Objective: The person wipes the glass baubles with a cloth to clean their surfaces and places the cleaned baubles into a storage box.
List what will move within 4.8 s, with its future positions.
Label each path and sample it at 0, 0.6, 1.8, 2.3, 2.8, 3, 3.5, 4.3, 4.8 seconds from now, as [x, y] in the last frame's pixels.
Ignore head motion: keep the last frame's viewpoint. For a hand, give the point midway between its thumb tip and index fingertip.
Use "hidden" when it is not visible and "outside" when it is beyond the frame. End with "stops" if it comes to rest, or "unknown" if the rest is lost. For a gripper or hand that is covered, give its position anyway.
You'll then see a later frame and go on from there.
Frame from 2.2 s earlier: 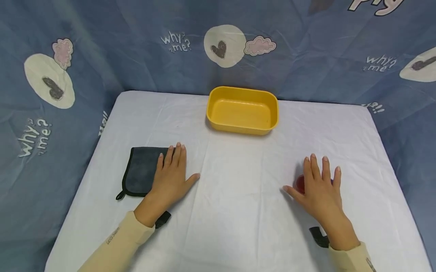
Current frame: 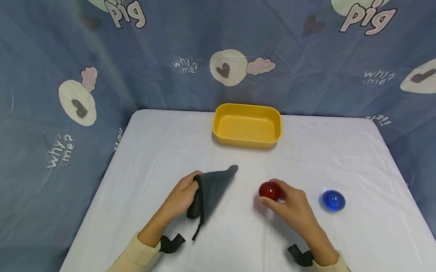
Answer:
dark gray cleaning cloth: [212, 192] [233, 188] [221, 172] [220, 171] [224, 178] [225, 176] [224, 175] [224, 177] [220, 175]
red glass bauble: [270, 192] [253, 181] [223, 168] [222, 163] [229, 170] [228, 168] [228, 167] [229, 169] [224, 168]
left hand: [199, 179] [220, 175] [223, 160] [219, 157] [222, 161] [221, 159] [221, 162] stops
right hand: [257, 191] [239, 173] [225, 167] [220, 166] [228, 170] [226, 166] [224, 170] [227, 168] [224, 170]

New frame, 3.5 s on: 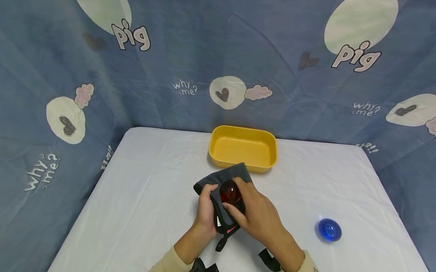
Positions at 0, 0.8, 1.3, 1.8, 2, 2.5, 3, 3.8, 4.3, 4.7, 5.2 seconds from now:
dark gray cleaning cloth: [223, 199] [224, 200] [221, 198] [224, 200] [222, 196] [224, 198] [223, 191] [225, 193] [224, 191] [225, 194] [224, 190]
red glass bauble: [230, 193] [232, 194] [229, 191] [233, 194] [230, 191] [231, 192] [230, 185] [233, 186] [231, 183] [235, 187] [231, 182]
left hand: [219, 184] [219, 185] [217, 184] [222, 185] [218, 181] [220, 181] [218, 175] [221, 176] [221, 174] [223, 175] [220, 172]
right hand: [222, 192] [225, 190] [222, 192] [226, 195] [224, 192] [224, 192] [223, 186] [227, 190] [224, 183] [230, 187] [225, 183]

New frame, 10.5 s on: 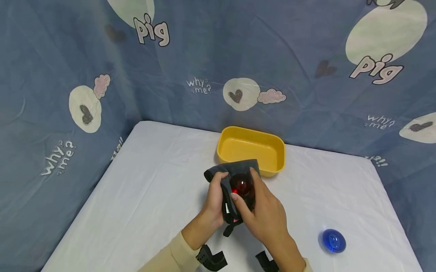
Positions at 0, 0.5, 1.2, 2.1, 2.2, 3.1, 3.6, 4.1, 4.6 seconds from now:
dark gray cleaning cloth: [231, 190] [235, 193] [235, 193] [235, 194] [235, 194] [237, 196] [235, 193] [237, 196] [240, 194]
red glass bauble: [240, 185] [244, 185] [245, 185] [244, 189] [245, 188] [247, 190] [244, 187] [247, 188] [249, 190]
left hand: [227, 173] [236, 173] [232, 174] [230, 174] [232, 175] [234, 177] [231, 175] [234, 177] [236, 176]
right hand: [233, 183] [236, 185] [237, 183] [237, 183] [238, 184] [239, 187] [237, 188] [238, 187] [243, 187]

